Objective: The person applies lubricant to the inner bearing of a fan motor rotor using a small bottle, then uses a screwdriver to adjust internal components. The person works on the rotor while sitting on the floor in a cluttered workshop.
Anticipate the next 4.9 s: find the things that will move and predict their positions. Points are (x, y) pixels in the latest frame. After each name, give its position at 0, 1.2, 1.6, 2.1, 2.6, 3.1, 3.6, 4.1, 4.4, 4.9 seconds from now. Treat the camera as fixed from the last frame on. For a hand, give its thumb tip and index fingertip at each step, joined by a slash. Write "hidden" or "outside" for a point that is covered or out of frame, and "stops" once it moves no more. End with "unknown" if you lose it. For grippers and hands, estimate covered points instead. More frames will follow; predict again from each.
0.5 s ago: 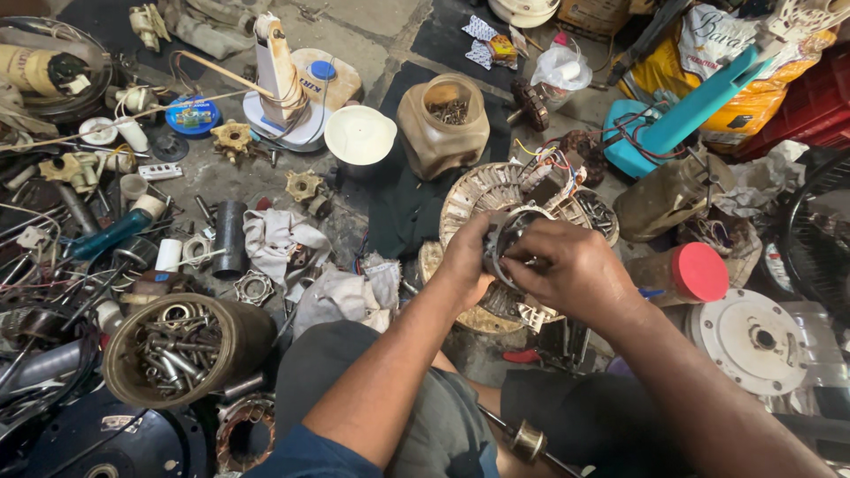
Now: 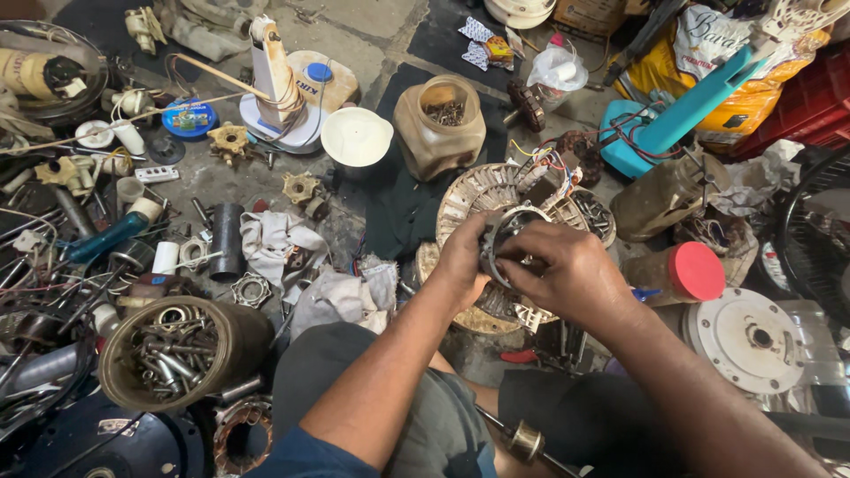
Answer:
round metal motor end cover: (514, 244) (500, 221) (487, 232) (488, 236) (491, 241) (495, 243) (498, 244) (503, 243) (512, 246) (516, 243)
yellow-handled screwdriver: hidden (591, 340) (529, 283) (520, 278) (519, 275) (517, 274) (524, 284) (526, 287) (534, 290) (543, 310)
left hand: (486, 214)/(508, 218) (461, 194)/(484, 193) (452, 183)/(474, 202) (452, 187)/(474, 204) (460, 192)/(476, 203) (463, 198)/(474, 211) (465, 207)/(476, 212) (473, 212)/(483, 217) (486, 214)/(496, 218) (489, 215)/(498, 219)
right hand: (506, 269)/(512, 254) (590, 311)/(561, 293) (530, 300)/(527, 271) (518, 291)/(512, 262) (509, 278)/(523, 262) (511, 281)/(523, 273) (513, 294)/(532, 274) (521, 298)/(531, 281) (531, 294)/(536, 281) (527, 281)/(508, 303)

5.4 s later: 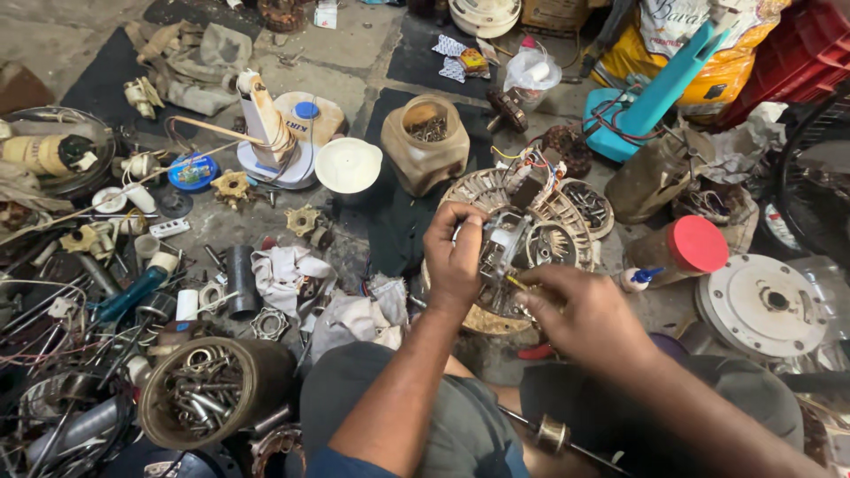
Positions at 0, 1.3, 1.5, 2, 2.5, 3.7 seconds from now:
round metal motor end cover: (501, 244) (515, 231) (484, 247) (467, 242) (477, 248) (487, 257)
yellow-handled screwdriver: (523, 287) (562, 241) (531, 250) (511, 276) stops
left hand: (474, 220)/(482, 222) (453, 199)/(486, 209) (433, 206)/(478, 208) (419, 205)/(447, 210) (429, 210)/(454, 214) (441, 221)/(461, 223)
right hand: (522, 294)/(521, 280) (535, 251)/(539, 249) (528, 266)/(520, 268) (518, 295)/(510, 268) (520, 283)/(515, 263) (518, 284)/(520, 291)

